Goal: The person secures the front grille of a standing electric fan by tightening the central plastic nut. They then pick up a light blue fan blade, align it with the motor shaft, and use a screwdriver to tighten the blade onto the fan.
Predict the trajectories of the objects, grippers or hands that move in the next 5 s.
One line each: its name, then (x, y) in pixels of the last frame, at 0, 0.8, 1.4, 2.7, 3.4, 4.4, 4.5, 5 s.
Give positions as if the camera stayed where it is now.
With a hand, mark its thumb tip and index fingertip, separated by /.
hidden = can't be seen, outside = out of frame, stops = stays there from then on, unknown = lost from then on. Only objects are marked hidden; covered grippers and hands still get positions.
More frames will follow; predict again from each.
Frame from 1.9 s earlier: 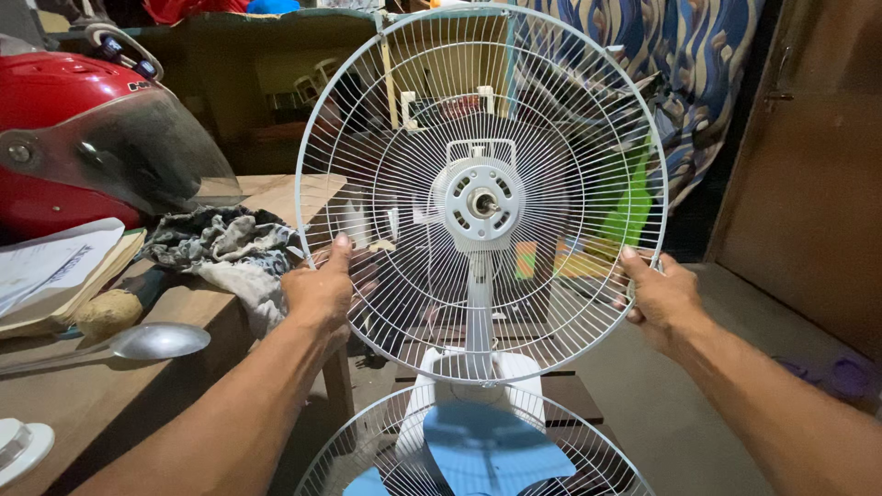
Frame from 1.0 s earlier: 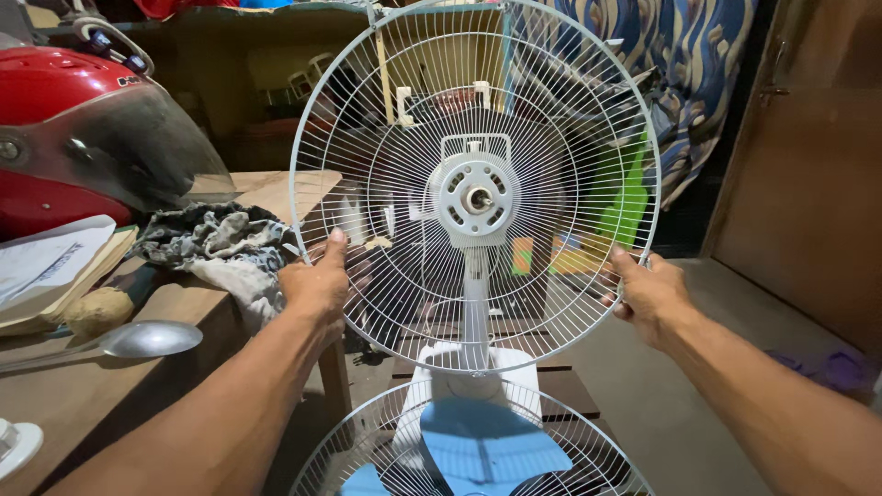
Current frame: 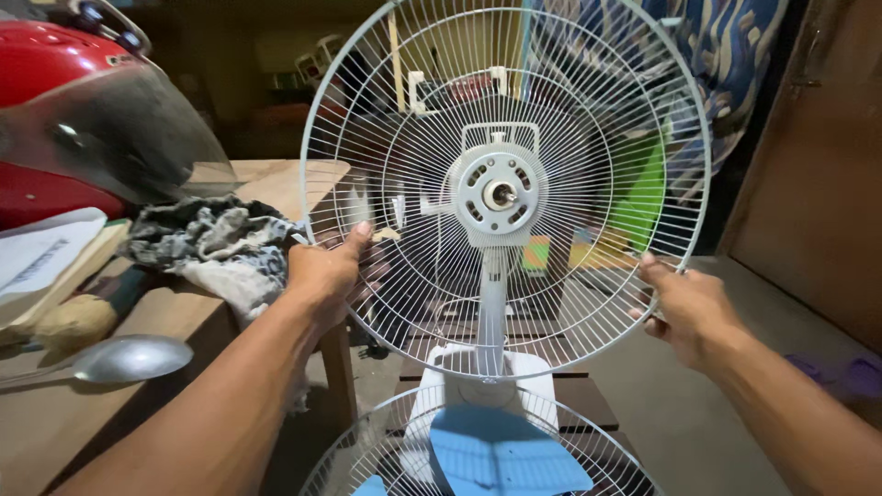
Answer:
off-white plastic ring nut: hidden (684, 274) (720, 303) (696, 272) (586, 242) hidden hidden hidden
left hand: (369, 225)/(368, 233) (369, 222)/(367, 230) (367, 223)/(362, 241) (377, 231)/(369, 254) (374, 231)/(367, 258) (312, 197)/(304, 230) (342, 199)/(285, 205) (505, 212)/(520, 179)
right hand: (647, 260)/(639, 279) (642, 254)/(649, 286) (676, 282)/(686, 296) (661, 258)/(663, 282) (539, 229)/(574, 223) (489, 226)/(522, 175) (484, 228)/(520, 175) (496, 226)/(525, 181)

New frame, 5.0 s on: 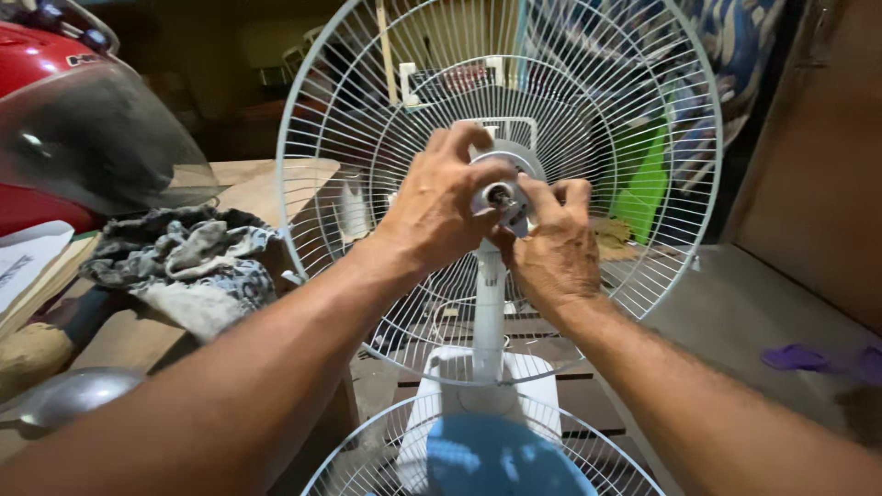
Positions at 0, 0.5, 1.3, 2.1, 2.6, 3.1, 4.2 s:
off-white plastic ring nut: hidden (539, 220) (521, 240) (523, 241) (525, 246) (560, 254) (493, 205)
left hand: (497, 215)/(511, 180) (483, 220)/(512, 202) (487, 227)/(508, 172) (490, 228)/(493, 173) (496, 249)/(485, 161) (495, 256)/(482, 155) (490, 260)/(480, 152)
right hand: (487, 230)/(517, 181) (494, 213)/(510, 225) (504, 198)/(500, 214) (502, 192)/(499, 216) (501, 197)/(500, 219) (572, 207)/(554, 222) (488, 233)/(493, 182)

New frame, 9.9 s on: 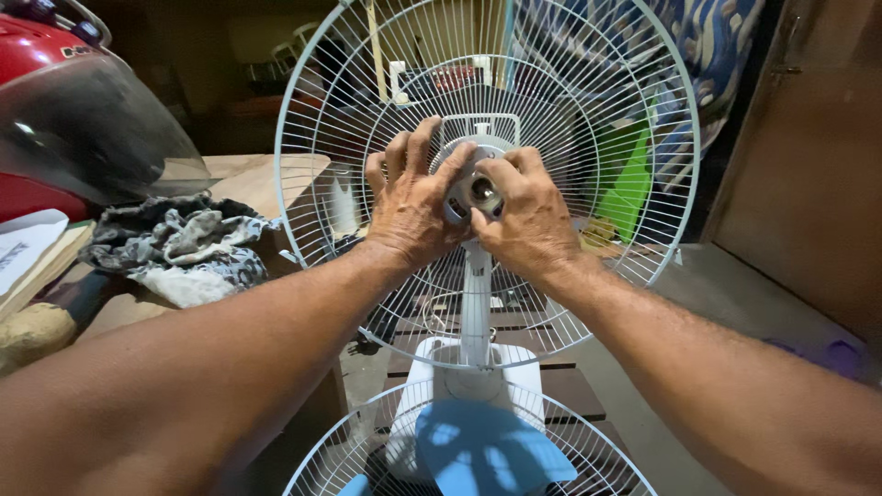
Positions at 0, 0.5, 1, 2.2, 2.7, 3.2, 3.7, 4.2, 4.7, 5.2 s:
right hand: (475, 216)/(484, 169) (470, 208)/(493, 176) (470, 199)/(504, 177) (474, 196)/(505, 173) (473, 208)/(514, 178) (489, 215)/(484, 169) (488, 218)/(496, 167) (469, 206)/(501, 172) (479, 216)/(486, 164) (472, 217)/(503, 167)

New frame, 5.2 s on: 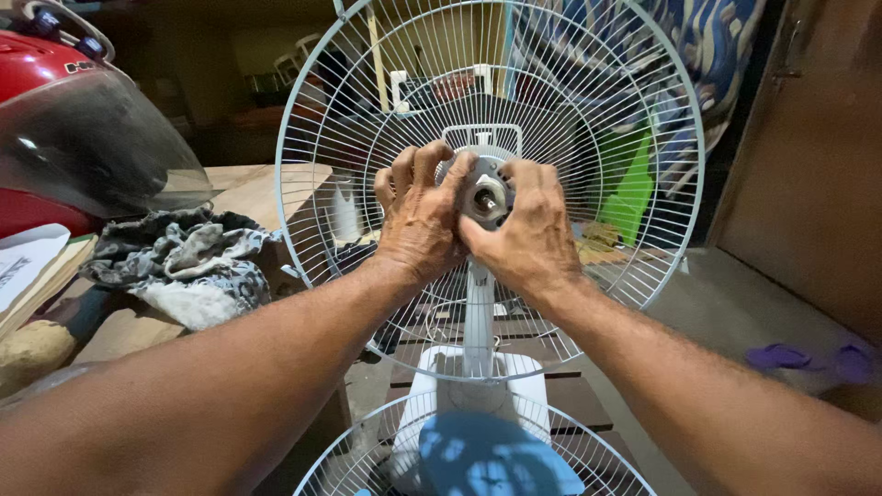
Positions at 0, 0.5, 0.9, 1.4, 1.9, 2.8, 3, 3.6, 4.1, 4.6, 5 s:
right hand: (475, 225)/(505, 174) (480, 223)/(493, 167) (477, 218)/(495, 169) (483, 223)/(501, 175) (478, 224)/(494, 179) (477, 221)/(503, 191) (475, 219)/(506, 177) (477, 215)/(510, 199) (494, 229)/(482, 171) (480, 231)/(497, 172) (481, 228)/(479, 176)

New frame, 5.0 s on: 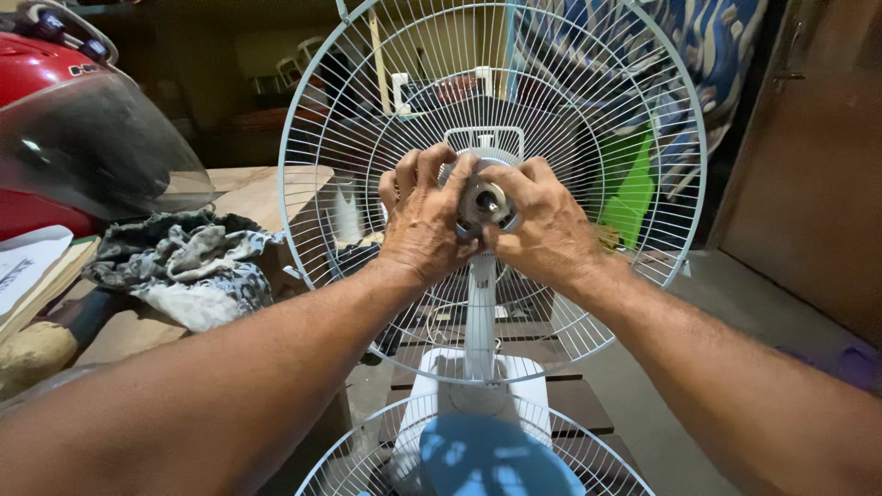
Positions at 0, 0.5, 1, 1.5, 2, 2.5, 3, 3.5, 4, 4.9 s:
right hand: (484, 231)/(483, 179) (484, 225)/(496, 181) (481, 224)/(495, 179) (481, 213)/(514, 203) (479, 213)/(509, 191) (483, 222)/(510, 188) (495, 235)/(490, 172) (479, 223)/(502, 163) (483, 215)/(489, 170) (481, 216)/(519, 204)

